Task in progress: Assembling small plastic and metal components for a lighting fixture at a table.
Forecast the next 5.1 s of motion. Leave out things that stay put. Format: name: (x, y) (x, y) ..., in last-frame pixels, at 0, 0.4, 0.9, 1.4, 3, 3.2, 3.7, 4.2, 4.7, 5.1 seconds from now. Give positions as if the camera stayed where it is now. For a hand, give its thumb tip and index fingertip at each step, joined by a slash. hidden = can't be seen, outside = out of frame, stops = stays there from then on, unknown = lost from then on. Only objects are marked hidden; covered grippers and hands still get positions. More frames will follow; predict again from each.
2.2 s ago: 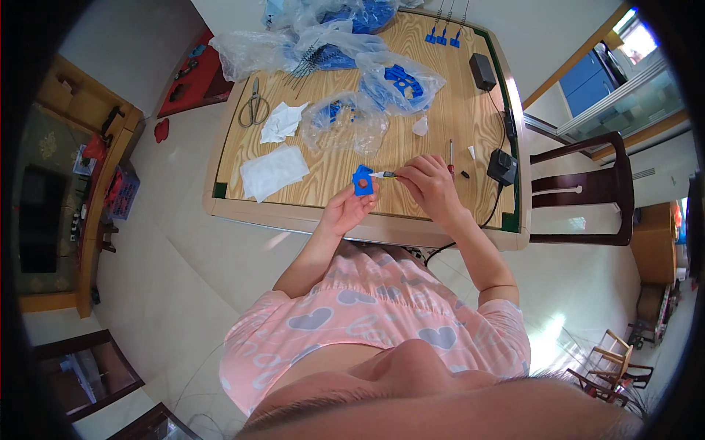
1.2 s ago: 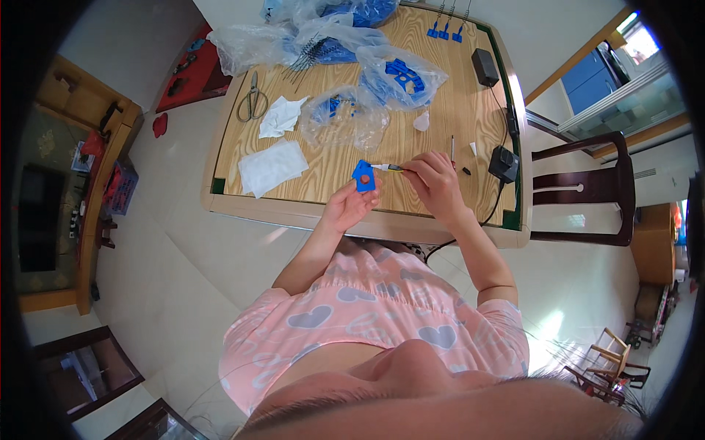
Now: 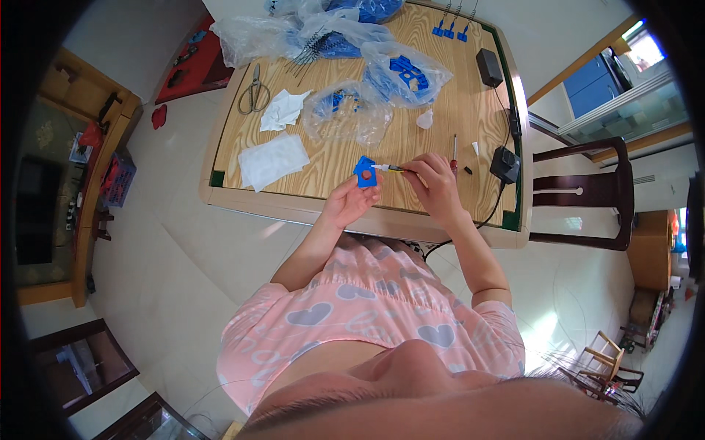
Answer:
small glue tube with white nozzle: (393, 168) (392, 170) (383, 170) (390, 169) (385, 182) (385, 181) (394, 179) (402, 173) (397, 180) (397, 180)
right hand: (405, 174)/(408, 168) (404, 177)/(405, 171) (395, 175)/(398, 169) (403, 176)/(404, 170) (399, 187)/(400, 181) (399, 186)/(400, 181) (407, 185)/(408, 179) (412, 183)/(414, 177) (408, 187)/(410, 181) (409, 188)/(411, 181)

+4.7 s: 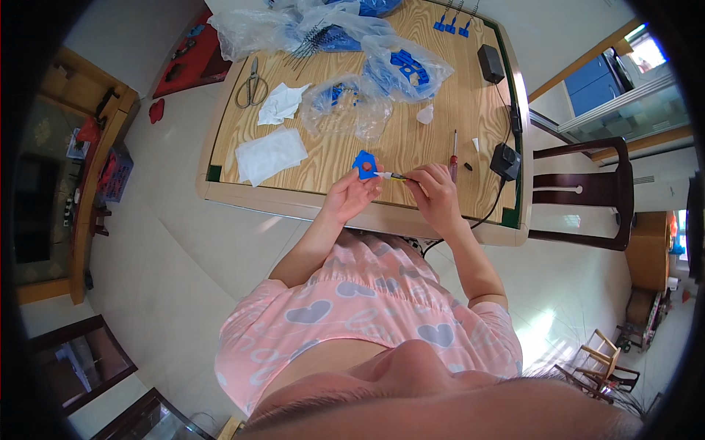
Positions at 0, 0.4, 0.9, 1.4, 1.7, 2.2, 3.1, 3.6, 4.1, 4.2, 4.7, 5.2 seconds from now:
blue square plastic plate with round hole: (367, 168) (366, 168) (358, 166) (367, 173) (379, 180) (397, 189) (403, 182) (389, 169) (367, 163) stops
small glue tube with white nozzle: (397, 176) (397, 176) (417, 154) (411, 158) (415, 164) stops
left hand: (351, 169)/(371, 159) (351, 169)/(369, 159) (344, 170)/(357, 162) (353, 176)/(369, 170) (364, 181)/(383, 179) (376, 189)/(394, 192) (351, 169)/(348, 152) (349, 168)/(348, 154) (357, 172)/(356, 153) (358, 173)/(357, 154) stops
right hand: (408, 183)/(410, 177) (409, 184)/(411, 177) (417, 166)/(422, 160) (412, 168)/(418, 157) (400, 179)/(378, 173) (407, 179)/(379, 175) (418, 179)/(401, 173) (397, 168)/(389, 157) (362, 172)/(365, 153) stops

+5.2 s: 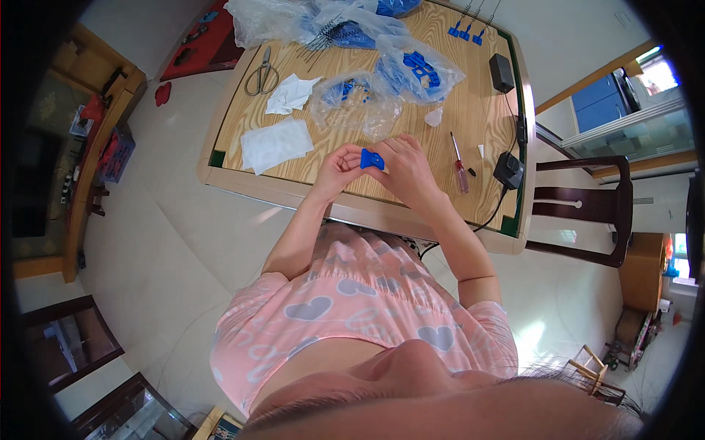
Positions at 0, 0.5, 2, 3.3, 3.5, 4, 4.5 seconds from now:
blue square plastic plate with round hole: (376, 161) (376, 160) (370, 162) (368, 163) (369, 162) (365, 162) (372, 194)
blue plastic base plate with prongs: (366, 158) (366, 158) (363, 161) (362, 160) (363, 159) (365, 162) (372, 193)
left hand: (366, 169)/(366, 154) (365, 170)/(365, 153) (362, 172)/(362, 154) (359, 172)/(358, 155) (363, 172)/(363, 150) (355, 170)/(371, 156) (358, 195)/(378, 183)
right hand: (370, 171)/(374, 153) (369, 171)/(374, 152) (367, 172)/(370, 155) (361, 176)/(368, 147) (364, 175)/(369, 150) (382, 158)/(379, 146) (373, 186)/(369, 178)

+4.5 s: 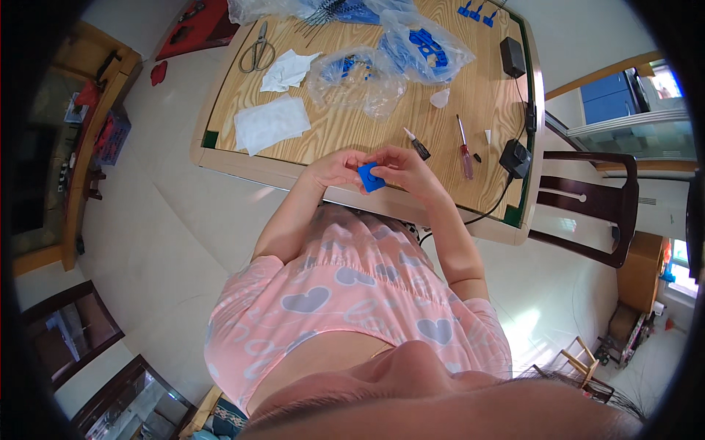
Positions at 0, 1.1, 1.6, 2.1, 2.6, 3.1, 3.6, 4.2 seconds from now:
blue square plastic plate with round hole: (371, 177) (366, 156) (368, 153) (370, 151) (376, 155) (421, 119) stops
blue plastic base plate with prongs: (371, 177) (366, 156) (368, 153) (370, 151) (376, 155) (421, 119) stops
left hand: (356, 178)/(378, 165) (358, 167)/(364, 148) (360, 163)/(361, 147) (363, 161)/(363, 147) (368, 162)/(374, 144) (362, 163)/(374, 140) (361, 159)/(369, 144) (81, 317)/(98, 274)
right hand: (373, 170)/(368, 161) (373, 169)/(385, 142) (369, 168)/(382, 145) (369, 169)/(384, 140) (375, 165)/(386, 144) (416, 127)/(429, 115) (427, 135)/(442, 123) (650, 348)/(648, 331)

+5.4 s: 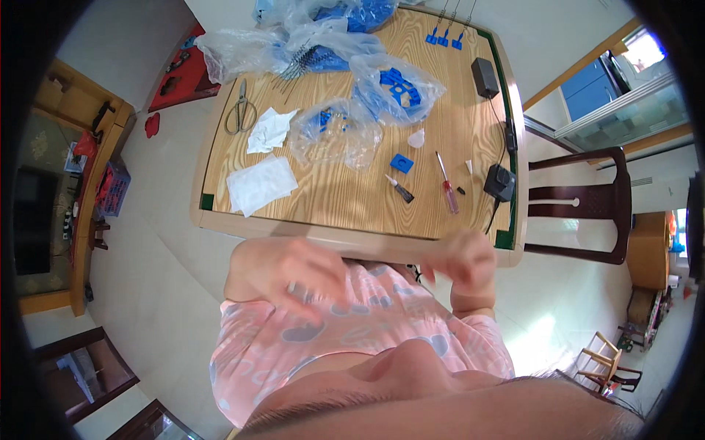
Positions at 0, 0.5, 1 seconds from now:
left hand: (319, 311)/(337, 302) (335, 177)/(336, 172) (337, 151)/(339, 144)
right hand: (473, 271)/(461, 278) (420, 94)/(416, 90) (364, 115)/(359, 111)

